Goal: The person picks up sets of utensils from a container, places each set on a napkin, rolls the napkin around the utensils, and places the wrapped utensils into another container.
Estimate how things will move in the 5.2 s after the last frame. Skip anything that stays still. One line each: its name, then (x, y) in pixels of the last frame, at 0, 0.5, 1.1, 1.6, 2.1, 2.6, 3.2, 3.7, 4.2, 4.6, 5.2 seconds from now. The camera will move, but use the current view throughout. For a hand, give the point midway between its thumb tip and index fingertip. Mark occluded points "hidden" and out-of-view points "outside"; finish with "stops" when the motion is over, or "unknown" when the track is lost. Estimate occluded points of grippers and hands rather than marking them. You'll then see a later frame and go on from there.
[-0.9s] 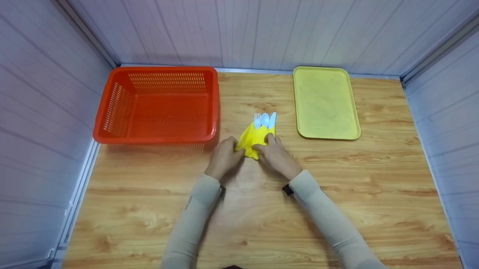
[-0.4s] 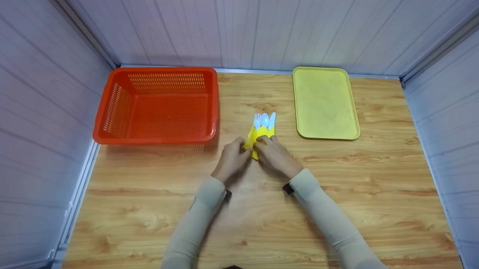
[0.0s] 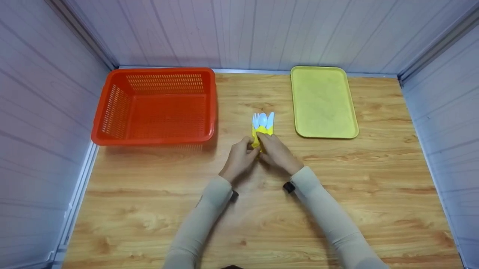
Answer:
plastic cutlery wrapped in yellow napkin: (262, 134) (262, 134) (263, 135) (264, 137) (265, 137) (266, 137) (266, 138) (268, 139) (268, 143) (268, 143) (267, 138)
left hand: (256, 146) (261, 147) (266, 151) (263, 150) (256, 143) (261, 146) (263, 146) (264, 151) (264, 154) (265, 156) (268, 153)
right hand: (255, 141) (258, 145) (263, 142) (270, 145) (271, 148) (272, 150) (273, 150) (278, 156) (279, 160) (280, 158) (278, 150)

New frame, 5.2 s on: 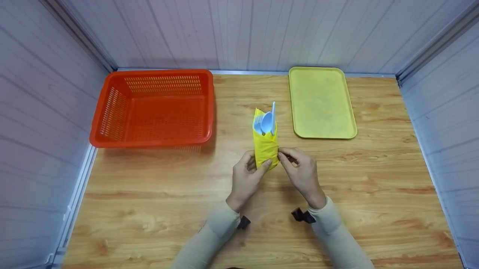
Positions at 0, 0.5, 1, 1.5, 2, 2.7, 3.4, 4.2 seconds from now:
plastic cutlery wrapped in yellow napkin: (265, 140) (268, 137) (267, 137) (266, 137) (244, 115) (190, 101) (194, 115) (195, 118)
left hand: (266, 155) (266, 152) (264, 150) (266, 150) (242, 132) (187, 112) (189, 121) (191, 124)
right hand: (276, 151) (274, 153) (274, 154) (274, 156) (278, 155) (282, 156) (281, 159) (276, 162)

